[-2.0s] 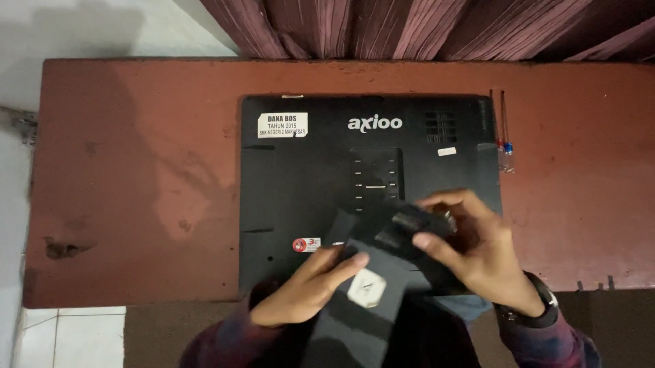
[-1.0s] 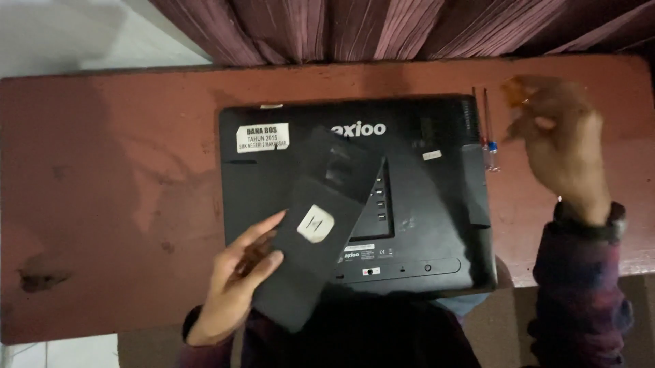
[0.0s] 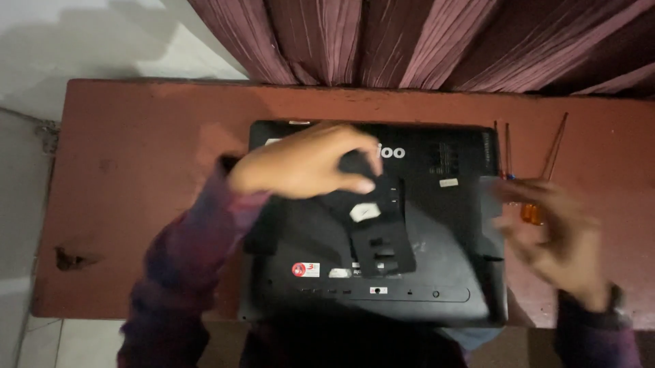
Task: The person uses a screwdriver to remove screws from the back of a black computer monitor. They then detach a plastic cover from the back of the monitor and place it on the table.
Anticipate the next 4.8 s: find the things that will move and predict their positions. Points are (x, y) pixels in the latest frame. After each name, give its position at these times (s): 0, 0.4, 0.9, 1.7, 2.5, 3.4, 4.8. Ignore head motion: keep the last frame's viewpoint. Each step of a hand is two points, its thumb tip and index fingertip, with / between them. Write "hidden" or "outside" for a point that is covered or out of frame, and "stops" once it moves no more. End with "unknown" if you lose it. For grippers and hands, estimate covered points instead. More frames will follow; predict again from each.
black plastic stand cover: (368, 217) (389, 194) (445, 250) (381, 260) (383, 246) (384, 255) (384, 260)
black Axioo monitor: (375, 223) (375, 223) (375, 223) (375, 223) (369, 209) (371, 227) (374, 240)
left hand: (369, 191)/(378, 178) (420, 167)/(428, 84) (369, 225)/(400, 178) (367, 217)/(376, 195) (379, 211)/(369, 152) (363, 205)/(374, 179) (364, 348)/(366, 244)
right hand: (497, 223)/(502, 188) (406, 194)/(429, 170) (441, 267)/(465, 191) (414, 266)/(383, 260) (390, 268)/(380, 247) (408, 258)/(397, 231) (411, 259)/(390, 252)

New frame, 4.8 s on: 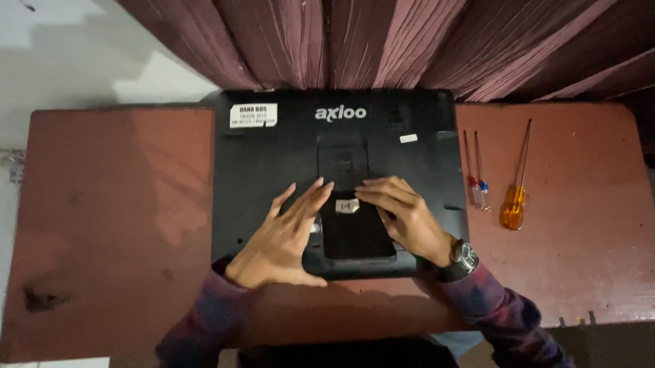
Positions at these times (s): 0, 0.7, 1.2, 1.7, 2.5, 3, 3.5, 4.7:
black plastic stand cover: (352, 208) (358, 214) (357, 214) (359, 220) (149, 191) (164, 215) stops
large orange-handled screwdriver: (518, 188) (518, 188) (518, 188) (518, 188) (518, 188) (530, 198) hidden (523, 289)
left hand: (336, 292)/(332, 189) (324, 205)/(351, 143) (343, 278)/(348, 181) (348, 276)/(341, 199) (165, 229)/(142, 215) (191, 232)/(144, 224) (385, 285)/(376, 209) (505, 272)/(507, 280)
right hand: (377, 205)/(356, 196) (376, 202)/(343, 153) (385, 200)/(348, 188) (381, 202)/(352, 196) (171, 201)/(166, 149) (518, 204)/(539, 197) unknown

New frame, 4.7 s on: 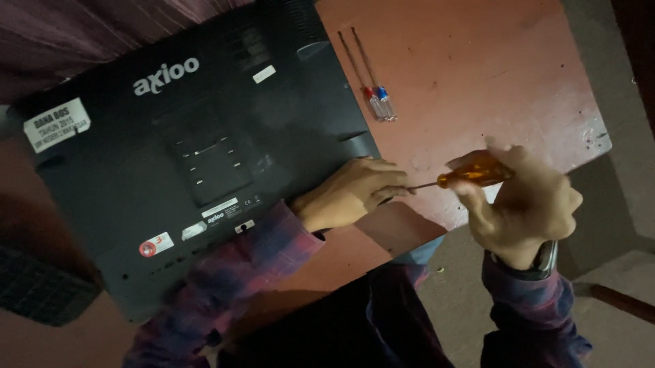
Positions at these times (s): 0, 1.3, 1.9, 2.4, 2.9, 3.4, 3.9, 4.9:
large orange-handled screwdriver: (466, 176) (445, 186) (446, 187) (449, 186) (450, 183) (461, 192) (484, 186) (450, 149)
left hand: (408, 189)/(417, 195) (454, 216)/(481, 183) (466, 213)/(462, 187) (462, 215)/(477, 187) (459, 211)/(464, 171) (453, 220)/(467, 147) (388, 216)/(394, 179) (145, 251)/(142, 237)
right hand: (455, 181)/(488, 141) (492, 202)/(488, 204) (458, 188)/(483, 200) (493, 192)/(487, 180) (448, 215)/(465, 192) (442, 198)/(479, 159) (471, 184)/(512, 128) (476, 124)/(465, 104)

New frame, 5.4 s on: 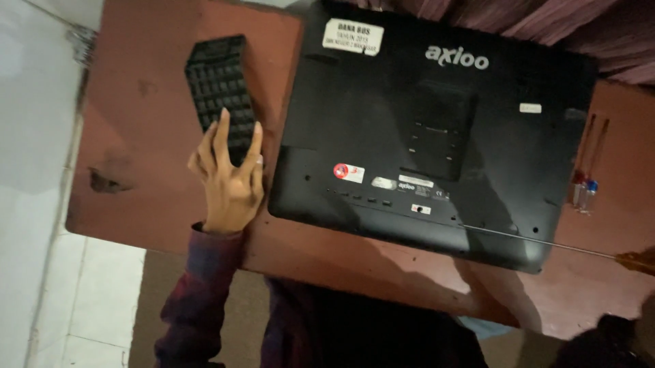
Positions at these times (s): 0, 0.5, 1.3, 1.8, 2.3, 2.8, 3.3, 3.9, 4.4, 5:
large orange-handled screwdriver: (604, 256) (613, 295) (604, 322) (559, 314) (598, 304) (547, 293) (567, 317) (572, 299) (579, 293) (596, 285)
left hand: (257, 151)/(262, 124) (280, 171)/(275, 136) (554, 275)/(595, 251) (555, 275)/(591, 253) (539, 266)/(565, 245) (485, 261)/(510, 249) (563, 328)/(584, 307) (588, 320)/(598, 296) (570, 309)/(594, 291) (592, 325)/(641, 286)
right hand: (634, 278)/(621, 264) (601, 287)/(619, 271) (555, 294)/(638, 300) (521, 307)/(589, 296) (538, 313)/(651, 280) (510, 306)/(571, 287) (553, 353)/(581, 325) (590, 325)/(615, 325) (590, 345)/(601, 332) (620, 308)/(644, 302)

